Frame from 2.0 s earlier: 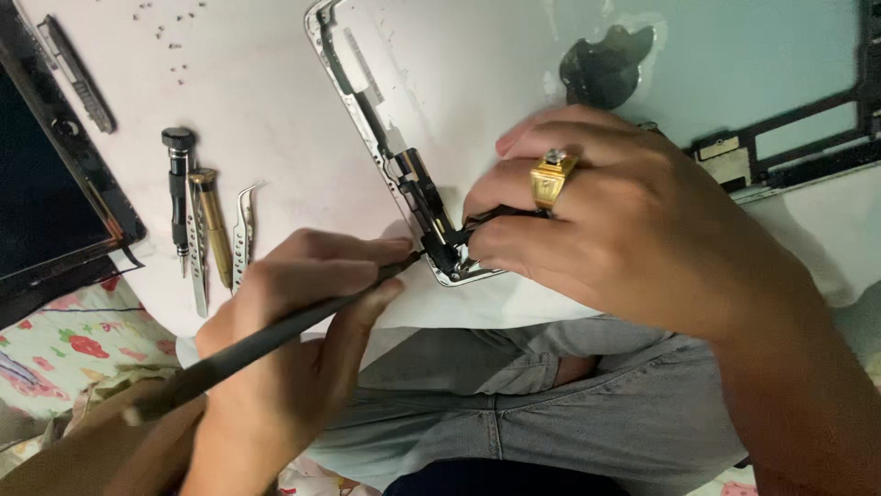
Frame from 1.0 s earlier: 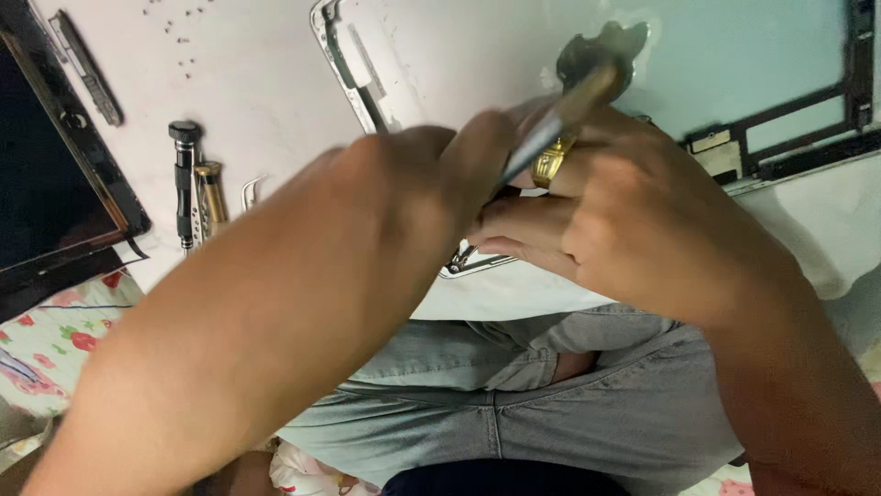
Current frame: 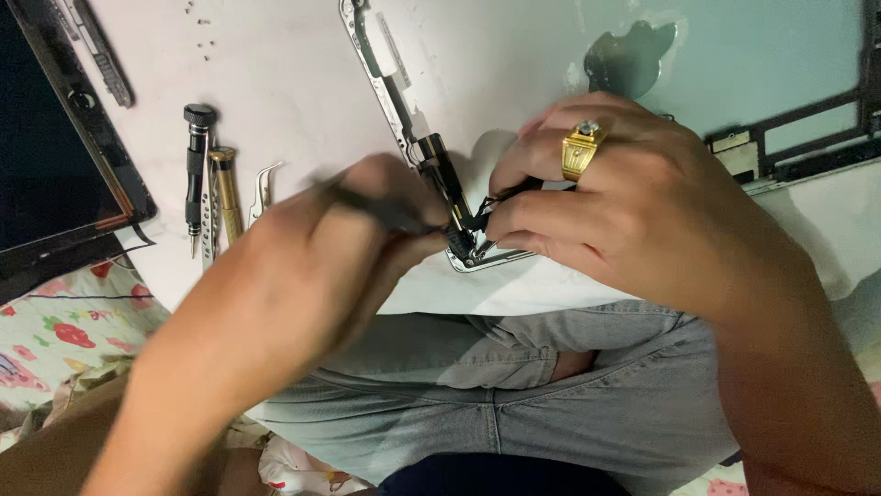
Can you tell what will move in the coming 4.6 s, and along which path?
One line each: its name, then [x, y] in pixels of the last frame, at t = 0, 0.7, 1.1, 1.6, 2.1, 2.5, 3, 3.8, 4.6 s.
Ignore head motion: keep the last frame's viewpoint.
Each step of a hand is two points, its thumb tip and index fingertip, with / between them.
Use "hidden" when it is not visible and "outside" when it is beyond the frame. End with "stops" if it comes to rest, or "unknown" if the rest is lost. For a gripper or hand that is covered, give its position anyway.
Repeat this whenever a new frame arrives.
grey metal pry knife: [379, 209] [557, 176] [390, 326] [323, 337] [314, 341] [216, 235] [290, 281] [447, 115] [384, 321]
left hand: [439, 250]/[418, 190] [445, 237]/[504, 197] [399, 283]/[438, 272] [399, 289]/[409, 280] [394, 291]/[398, 288] [376, 227]/[312, 193] [404, 252]/[383, 236] [469, 216]/[437, 169] [441, 291]/[441, 280]
right hand: [493, 206]/[508, 229] [499, 235]/[512, 197] [490, 224]/[510, 226] [485, 218]/[512, 233] [494, 213]/[518, 236] [491, 222]/[510, 234] [489, 221]/[511, 231] [491, 205]/[516, 228] [518, 180]/[523, 228]

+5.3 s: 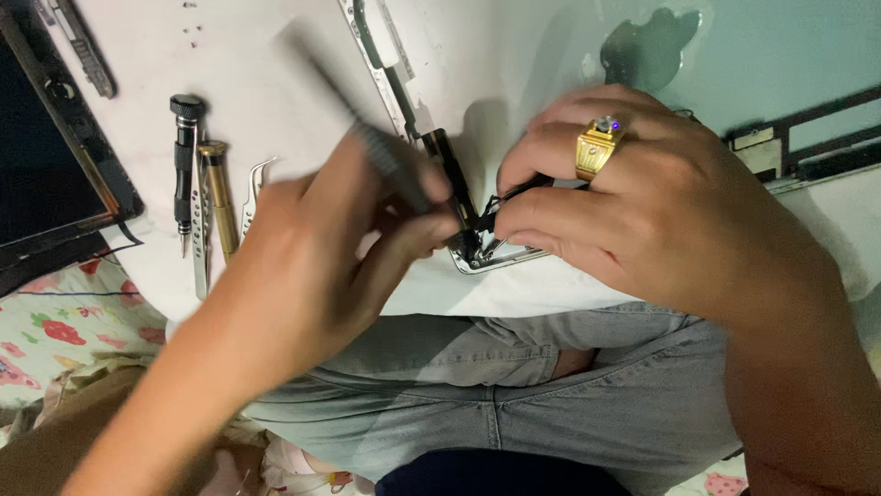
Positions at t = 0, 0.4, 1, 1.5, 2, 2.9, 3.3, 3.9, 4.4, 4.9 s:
grey metal pry knife: [379, 145] [465, 115] [331, 306] [381, 353] [460, 423] [483, 396] [492, 409] [422, 454] [350, 419] [117, 353]
silver tablet back housing: [644, 51] [644, 51] [644, 51] [644, 51] [644, 51] [644, 51] [644, 51] [670, 47] [680, 52] [625, 132]
left hand: [451, 230]/[425, 190] [497, 226]/[448, 191] [435, 296]/[427, 289] [471, 312]/[436, 286] [499, 330]/[465, 341] [486, 346]/[470, 302] [495, 347]/[504, 353] [474, 407]/[414, 387] [379, 375]/[397, 355] [210, 316]/[182, 300]
right hand: [503, 194]/[522, 226] [506, 199]/[524, 218] [511, 192]/[534, 226] [511, 195]/[532, 225] [505, 193]/[535, 222] [504, 197]/[529, 225] [504, 226]/[506, 233] outside outside [753, 257]/outside

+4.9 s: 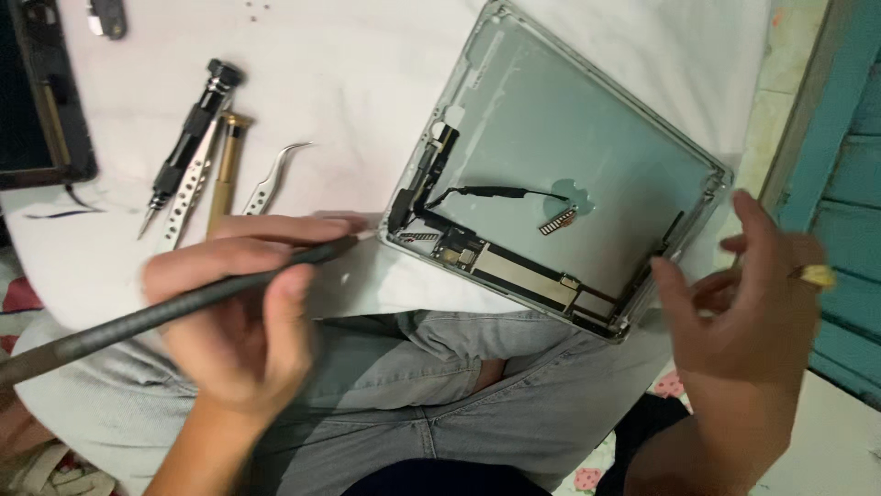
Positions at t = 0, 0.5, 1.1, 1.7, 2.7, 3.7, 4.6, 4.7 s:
grey metal pry knife: [186, 303] [253, 314] [357, 332] [426, 332] [310, 295] [407, 340] [432, 336] [436, 336]
left hand: [299, 268]/[267, 251] [343, 267]/[294, 268] [383, 289]/[357, 297] [483, 321]/[434, 297] [370, 233]/[375, 242] [417, 259]/[414, 266] [440, 276]/[433, 287] [441, 271]/[435, 285]
right hand: [652, 259]/[734, 196] [467, 229]/[444, 184] [431, 219]/[438, 209] [431, 206]/[442, 216] [436, 195]/[441, 210] [484, 148]/[448, 130] [473, 146]/[456, 140] [468, 149]/[458, 140]

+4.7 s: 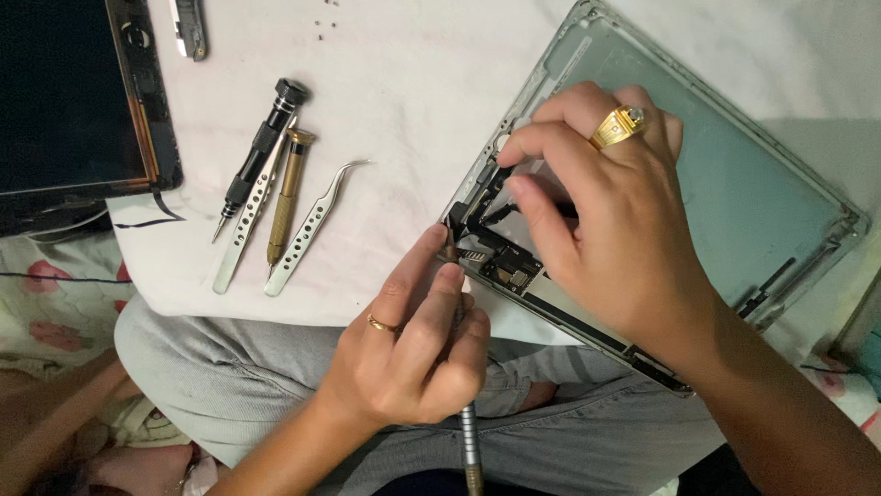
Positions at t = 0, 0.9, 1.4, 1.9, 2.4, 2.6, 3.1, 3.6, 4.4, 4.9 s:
grey metal pry knife: [465, 379] [439, 363] [333, 266] [324, 280] [306, 385] [351, 388] [416, 395] [449, 376] [486, 392] [352, 324]
left hand: [479, 308]/[470, 323] [464, 287]/[470, 286] [417, 239]/[420, 260] [389, 253]/[409, 259] [369, 329]/[370, 326] [398, 340]/[389, 334] [439, 346]/[423, 350] [465, 327]/[461, 329] [484, 301]/[489, 305] [403, 274]/[428, 273]
right hand: [522, 177]/[511, 166] [510, 177]/[504, 180] [511, 176]/[504, 181] [484, 259]/[508, 197] [463, 237]/[462, 230] [466, 236]/[467, 234] [467, 232]/[475, 255] [471, 224]/[489, 258] [480, 221]/[504, 256] [474, 222]/[513, 263]

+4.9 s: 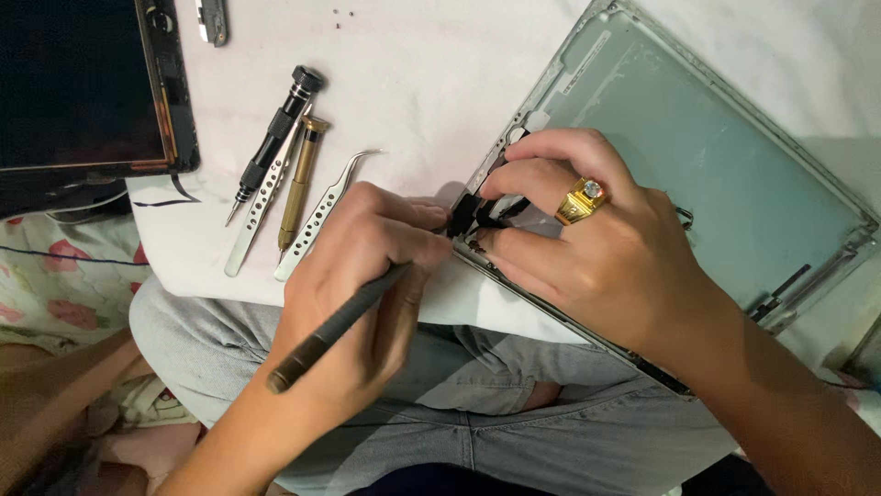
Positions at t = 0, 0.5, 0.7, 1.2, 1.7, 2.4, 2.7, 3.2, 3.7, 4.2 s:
grey metal pry knife: [361, 303] [312, 202] [309, 175] [351, 192] [338, 180] [375, 153] [432, 180] [342, 137] [338, 110] [353, 210]
left hand: [414, 254]/[439, 255] [408, 207]/[411, 201] [403, 196]/[408, 186] [412, 202]/[421, 195] [426, 196]/[414, 189] [434, 186]/[425, 179] [448, 203]/[439, 186] [416, 187]/[400, 171] [404, 161]/[393, 145] [421, 226]/[412, 208]
right hand: [486, 210]/[524, 253] [479, 212]/[520, 251] [480, 214]/[524, 251] [483, 214]/[520, 252] [482, 215]/[522, 246] [469, 247]/[499, 220] [474, 244]/[499, 201] [465, 248]/[517, 178] [456, 247]/[519, 182] [473, 242]/[495, 197]

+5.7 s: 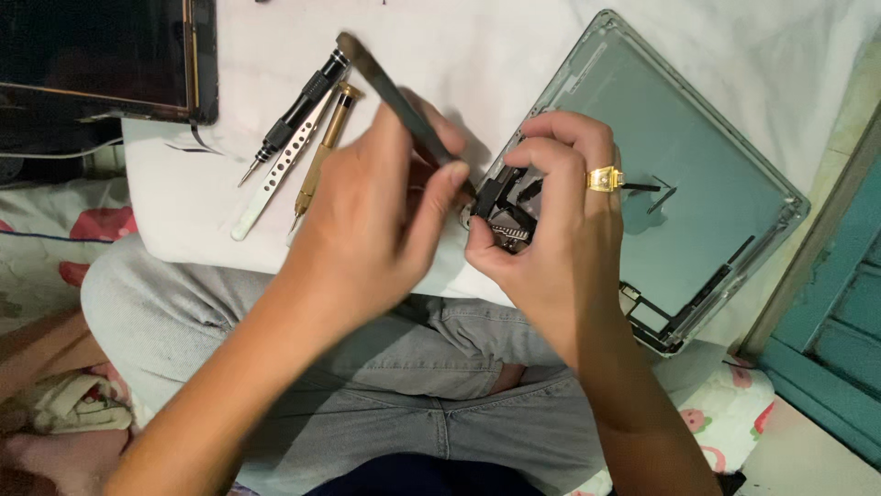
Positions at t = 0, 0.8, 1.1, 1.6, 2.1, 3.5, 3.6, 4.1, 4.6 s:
grey metal pry knife: [410, 117] [397, 219] [379, 163] [386, 140] [392, 165] [535, 201] [541, 194] [505, 204] [468, 178]
small black plastic bracket: [487, 197] [487, 197] [487, 197] [487, 197] [508, 189] [546, 162] [557, 158] [503, 188] [502, 159]
left hand: [455, 170]/[450, 151] [451, 208]/[446, 207] [446, 174]/[439, 167] [448, 162]/[439, 154] [452, 185]/[445, 170] [524, 211]/[518, 184] [506, 183]/[541, 156] [523, 216]/[482, 210] [493, 200]/[448, 240]
right hand: [486, 211]/[516, 160] [492, 215]/[519, 158] [491, 215]/[516, 158] [496, 223]/[521, 159] [514, 217]/[528, 151] [597, 219]/[607, 221] [619, 214]/[614, 218] [534, 264]/[545, 259] [567, 228]/[600, 170]

